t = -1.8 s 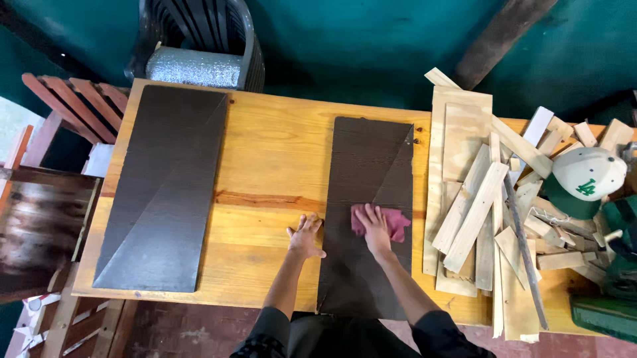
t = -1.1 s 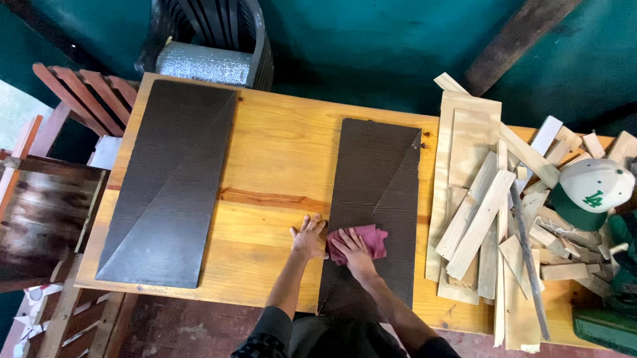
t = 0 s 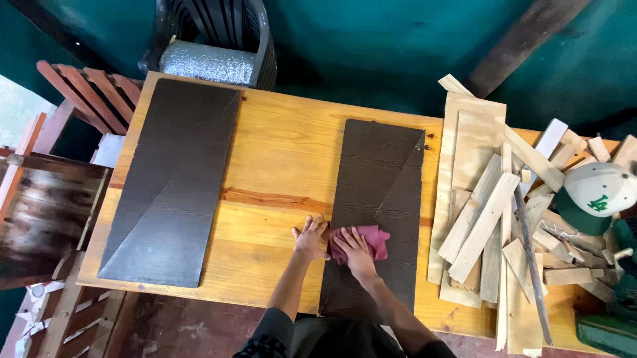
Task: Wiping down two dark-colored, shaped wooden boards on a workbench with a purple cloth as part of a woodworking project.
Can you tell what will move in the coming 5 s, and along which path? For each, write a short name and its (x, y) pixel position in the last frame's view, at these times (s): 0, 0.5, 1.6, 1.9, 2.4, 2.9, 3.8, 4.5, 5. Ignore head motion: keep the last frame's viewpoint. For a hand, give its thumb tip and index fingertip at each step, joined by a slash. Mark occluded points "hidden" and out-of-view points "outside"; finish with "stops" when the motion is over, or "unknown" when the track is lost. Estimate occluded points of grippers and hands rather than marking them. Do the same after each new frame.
purple cloth: (359, 244) (378, 214) (354, 208) (351, 232) (382, 214) (349, 228) (364, 206) (388, 213) (357, 219)
left hand: (329, 259)/(327, 223) (328, 260)/(326, 223) (328, 260)/(326, 224) (329, 260)/(324, 224) (330, 259)/(326, 223) (329, 261)/(323, 225) (333, 239)/(332, 203) stops
right hand: (350, 254)/(334, 237) (364, 219)/(358, 198) (341, 212)/(331, 193) (340, 242)/(326, 225) (367, 218)/(360, 199) (337, 236)/(324, 220) (351, 209)/(345, 189) (376, 222)/(365, 200) (344, 228)/(333, 210)

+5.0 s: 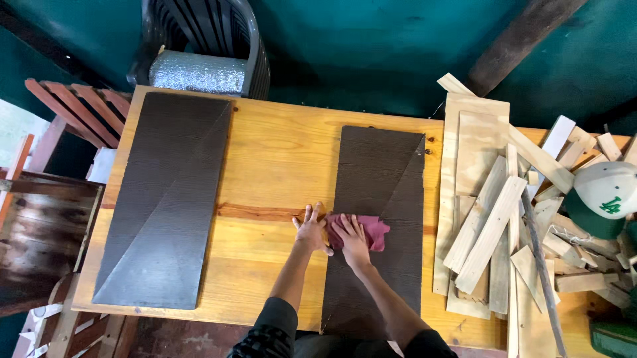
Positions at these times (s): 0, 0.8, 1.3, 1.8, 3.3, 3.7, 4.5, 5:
purple cloth: (357, 232) (370, 217) (369, 248) (369, 217) (367, 239) (388, 210) (390, 231) (357, 208)
left hand: (332, 257)/(329, 217) (332, 257)/(330, 215) (332, 256)/(331, 216) (332, 258)/(330, 216) (332, 258)/(326, 211) (332, 258)/(328, 210) (337, 243)/(329, 202) (336, 245)/(326, 205)
right hand: (344, 241)/(332, 223) (355, 223)/(347, 202) (363, 267)/(343, 250) (354, 226)/(346, 204) (359, 254)/(341, 237) (374, 210)/(369, 192) (382, 242)/(364, 222) (343, 218)/(334, 196)

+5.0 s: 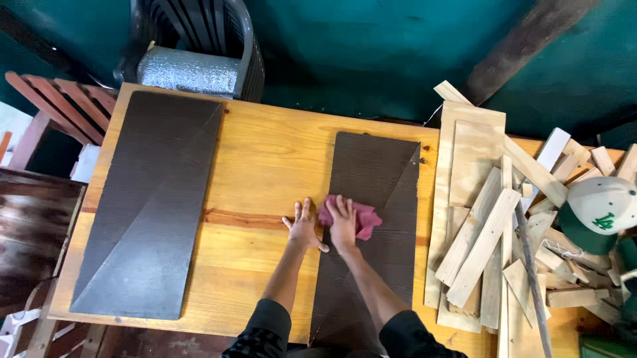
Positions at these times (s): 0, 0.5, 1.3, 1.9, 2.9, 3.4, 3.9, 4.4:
purple cloth: (349, 216) (366, 239) (355, 239) (355, 213) (351, 216) (383, 223) (360, 203) (387, 209)
left hand: (327, 254)/(318, 212) (327, 254)/(321, 209) (324, 252)/(321, 208) (329, 254)/(321, 209) (329, 253)/(319, 210) (332, 240)/(326, 202) (334, 221)/(328, 192) (329, 218)/(329, 192)
right hand: (335, 225)/(326, 203) (359, 257)/(341, 239) (342, 257)/(328, 238) (339, 221)/(330, 199) (335, 228)/(327, 203) (369, 237)/(359, 214) (344, 215)/(337, 190) (374, 220)/(367, 194)

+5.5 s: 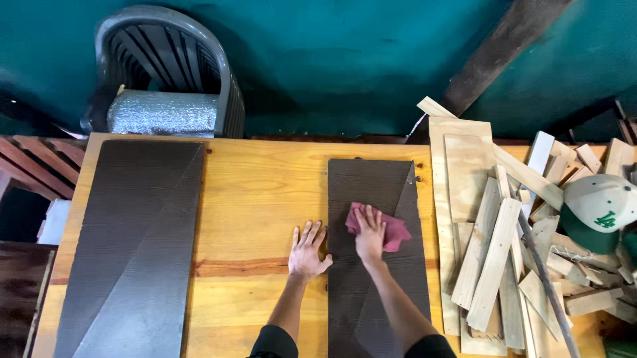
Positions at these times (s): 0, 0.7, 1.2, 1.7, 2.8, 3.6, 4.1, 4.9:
purple cloth: (378, 226) (384, 249) (360, 227) (374, 258) (374, 246) (349, 222) (401, 212) (368, 232)
left hand: (330, 258)/(327, 228) (332, 253)/(325, 228) (329, 254)/(326, 227) (327, 251)/(326, 227) (325, 246)/(326, 227) stops
right hand: (361, 237)/(355, 211) (381, 259)/(360, 241) (346, 240)/(335, 215) (371, 280)/(348, 258) (378, 273)/(351, 250) (341, 240)/(321, 219) (390, 224)/(379, 199) (366, 251)/(345, 235)

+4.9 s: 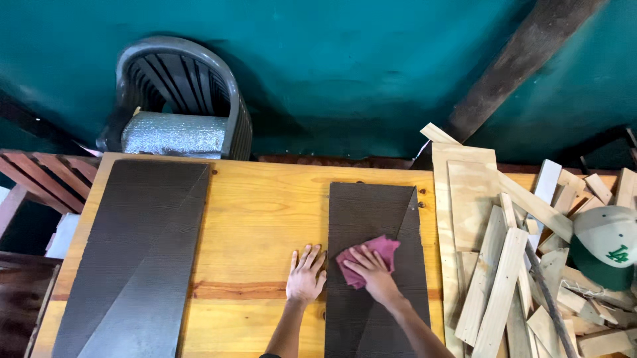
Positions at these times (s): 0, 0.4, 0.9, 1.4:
purple cloth: (367, 260) (395, 224) (349, 243) (397, 236)
right hand: (365, 279)/(344, 262) (383, 232)/(374, 208) (345, 258)/(324, 241) (389, 249)/(374, 226)

